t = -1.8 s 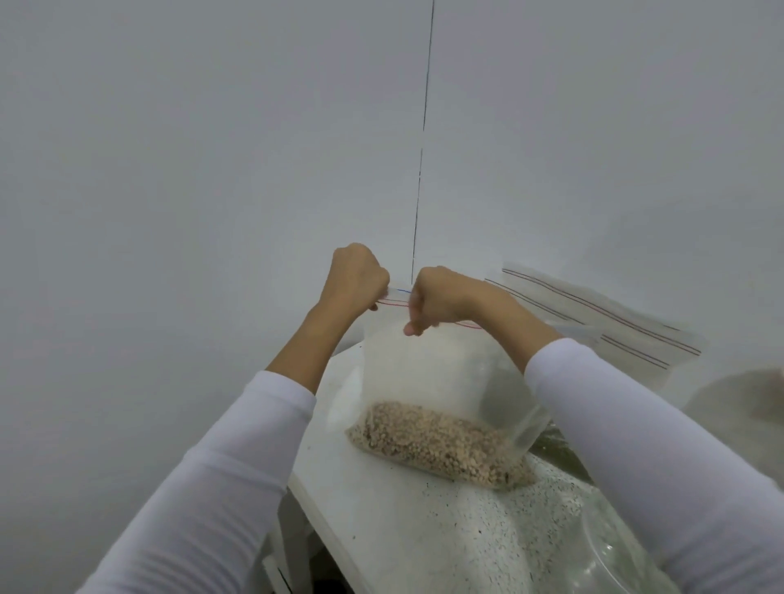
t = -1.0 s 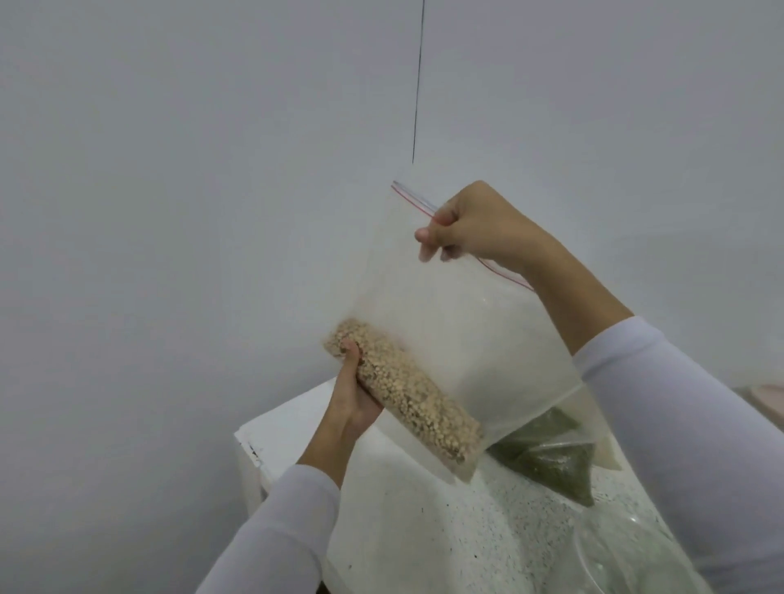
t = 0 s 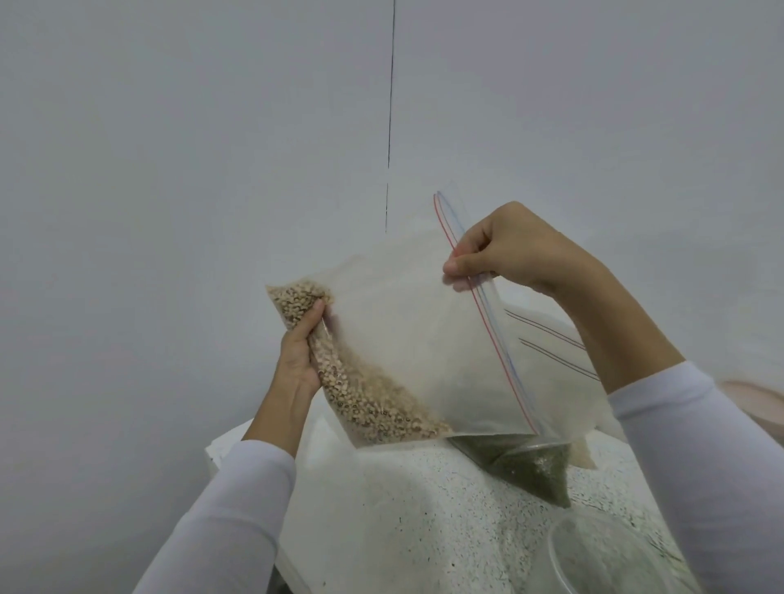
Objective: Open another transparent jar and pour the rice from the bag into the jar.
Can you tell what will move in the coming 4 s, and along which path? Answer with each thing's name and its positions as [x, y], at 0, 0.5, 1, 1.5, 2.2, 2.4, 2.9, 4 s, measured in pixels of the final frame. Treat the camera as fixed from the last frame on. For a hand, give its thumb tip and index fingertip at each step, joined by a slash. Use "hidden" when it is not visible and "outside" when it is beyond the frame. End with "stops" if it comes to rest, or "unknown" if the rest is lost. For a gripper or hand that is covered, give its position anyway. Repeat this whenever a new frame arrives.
clear zip bag of beige grains: [414, 337] [423, 327] [417, 326] [446, 314] [490, 398] [500, 416] [518, 419] [534, 432]
left hand: [323, 303]/[326, 305] [333, 299]/[337, 300] [321, 276]/[325, 284] [345, 246]/[349, 252] [366, 278]/[368, 283] [376, 289]/[383, 303] [399, 282]/[410, 301] [423, 284]/[442, 302]
right hand: [447, 271]/[454, 275] [439, 238]/[445, 252] [468, 254]/[474, 256] [546, 249]/[545, 254] [635, 342]/[638, 348] [642, 360]/[645, 371] [674, 364]/[680, 369] [681, 379]/[689, 390]

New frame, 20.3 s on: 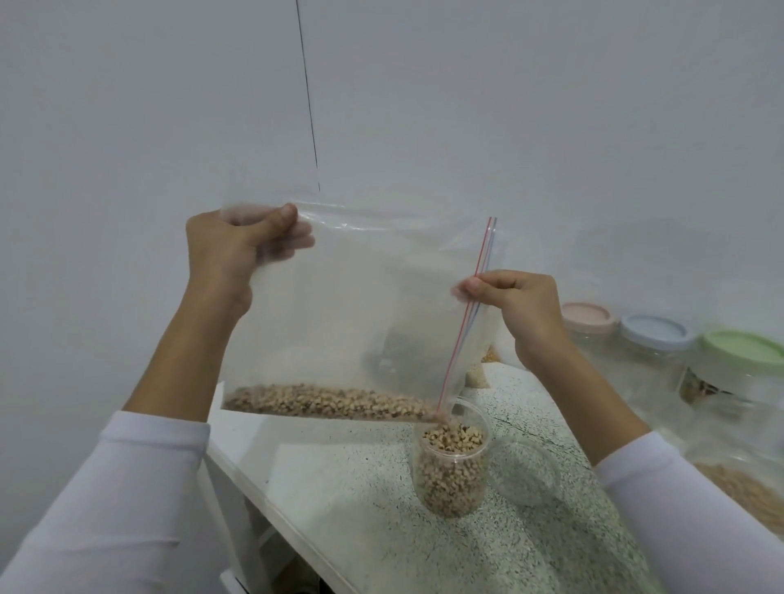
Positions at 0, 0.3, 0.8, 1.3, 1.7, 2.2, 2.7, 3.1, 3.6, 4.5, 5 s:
clear zip bag of beige grains: [353, 314] [355, 313] [359, 312] [356, 309] [352, 314] [350, 315] [353, 315] [357, 314] [359, 308] [356, 305] [363, 301]
left hand: [294, 205]/[293, 217] [291, 209]/[291, 220] [300, 206]/[299, 216] [295, 203]/[295, 214] [301, 200]/[299, 211] [298, 200]/[296, 212] [300, 198]/[298, 209] [310, 196]/[306, 207] [310, 192]/[306, 204] [320, 185]/[317, 196] [325, 182]/[320, 195]

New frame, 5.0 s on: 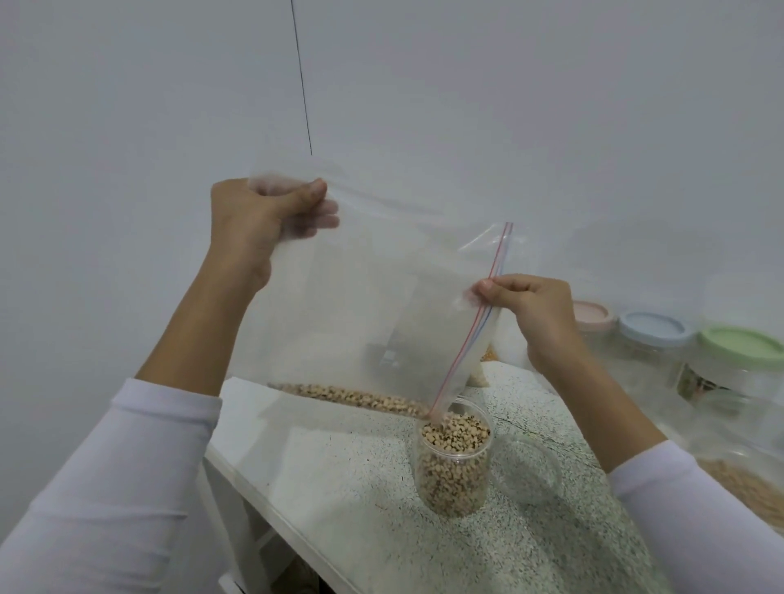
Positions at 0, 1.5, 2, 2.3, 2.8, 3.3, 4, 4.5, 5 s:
clear zip bag of beige grains: [365, 300] [382, 296] [399, 293] [404, 301] [408, 313] [413, 316] [419, 308] [425, 308] [434, 302]
left hand: [326, 180]/[321, 194] [349, 176]/[343, 189] [360, 185]/[359, 202] [338, 182]/[359, 215] [331, 317]/[334, 284] [357, 313]/[343, 292] [340, 353]/[331, 323] [339, 336]/[339, 342] [352, 321]/[350, 328]
right hand: [477, 281]/[476, 281] [488, 282]/[486, 284] [495, 295]/[491, 297] [497, 300]/[495, 303] [493, 301]/[490, 305] [497, 305]/[492, 307] [506, 305]/[501, 307] [517, 311]/[512, 311] [528, 312]/[523, 312]

